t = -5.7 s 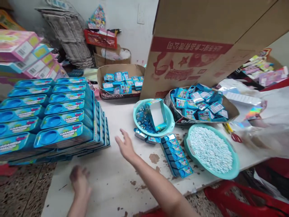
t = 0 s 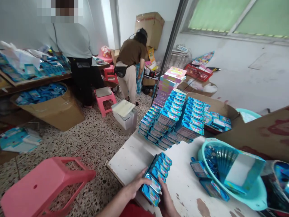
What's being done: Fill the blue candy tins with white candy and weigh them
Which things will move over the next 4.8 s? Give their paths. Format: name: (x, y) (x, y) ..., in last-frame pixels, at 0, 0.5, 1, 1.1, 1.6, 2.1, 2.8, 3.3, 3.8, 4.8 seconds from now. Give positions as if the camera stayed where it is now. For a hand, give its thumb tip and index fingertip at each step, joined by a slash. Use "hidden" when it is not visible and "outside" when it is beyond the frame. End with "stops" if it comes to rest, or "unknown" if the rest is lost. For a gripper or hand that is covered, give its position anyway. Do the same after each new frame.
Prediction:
display tray of blue tins: (157, 177) (159, 173) (180, 166) (183, 162) (180, 146) (177, 153) (147, 167) (145, 152) (148, 151) (148, 151)
left hand: (151, 183)/(152, 168) (154, 180)/(154, 165) (180, 172)/(178, 168) (183, 163)/(181, 160) (162, 174)/(163, 165) (164, 183)/(158, 162) (147, 183)/(132, 172) (144, 165)/(130, 154) (154, 177)/(145, 164) (221, 188)/(207, 167)
right hand: (161, 178)/(157, 176) (164, 176)/(163, 171) (187, 171)/(185, 169) (190, 164)/(188, 162) (187, 146)/(186, 144) (183, 141)/(181, 140) (155, 153)/(157, 149) (152, 139)/(157, 137) (197, 200)/(199, 195) (213, 195)/(218, 186)

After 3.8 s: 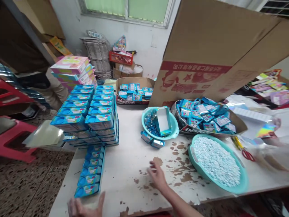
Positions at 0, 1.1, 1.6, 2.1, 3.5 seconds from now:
small bunch of blue tins: (152, 140) (153, 143) (153, 143) (132, 150) (130, 147)
left hand: (108, 188)/(90, 187) (158, 144)/(148, 136) (157, 144)/(147, 134) (135, 153)/(126, 142) (130, 152)/(127, 138)
right hand: (147, 168)/(148, 163) (157, 152)/(157, 143) (185, 177)/(179, 168) unknown

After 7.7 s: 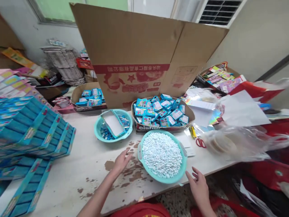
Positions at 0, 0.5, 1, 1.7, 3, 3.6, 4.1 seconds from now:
teal basket of white candy: (162, 156) (166, 156) (156, 159) hidden (161, 157) (158, 159) (154, 160)
white digital scale: (186, 146) (186, 146) (186, 146) (182, 144) (196, 139) stops
left hand: (131, 154)/(129, 149) (143, 151)/(137, 146) (138, 150)/(129, 148) unknown
right hand: (187, 170)/(190, 167) (186, 154)/(183, 151) (184, 154)/(181, 151) (187, 138)/(184, 135) (198, 161)/(194, 157) (180, 157)/(177, 155) (176, 155)/(174, 154)

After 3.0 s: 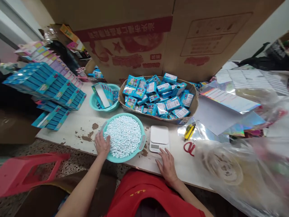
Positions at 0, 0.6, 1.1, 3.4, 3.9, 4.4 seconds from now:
teal basket of white candy: (123, 137) (119, 137) (115, 136) stops
left hand: (108, 135)/(101, 131) (101, 136)/(99, 134) (98, 137)/(96, 135) unknown
right hand: (158, 159)/(157, 154) (134, 145)/(138, 143) (132, 141)/(135, 140) (133, 135)/(132, 138) (163, 115)/(164, 115) (160, 118)/(162, 117)

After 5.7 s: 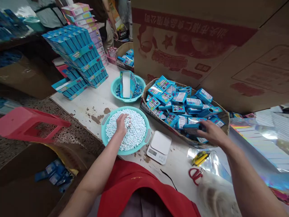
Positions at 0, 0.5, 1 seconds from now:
blue candy tin: (193, 128) (188, 124) (153, 131)
right hand: (195, 129)/(194, 124) (185, 124)/(194, 120) (151, 132)/(154, 126)

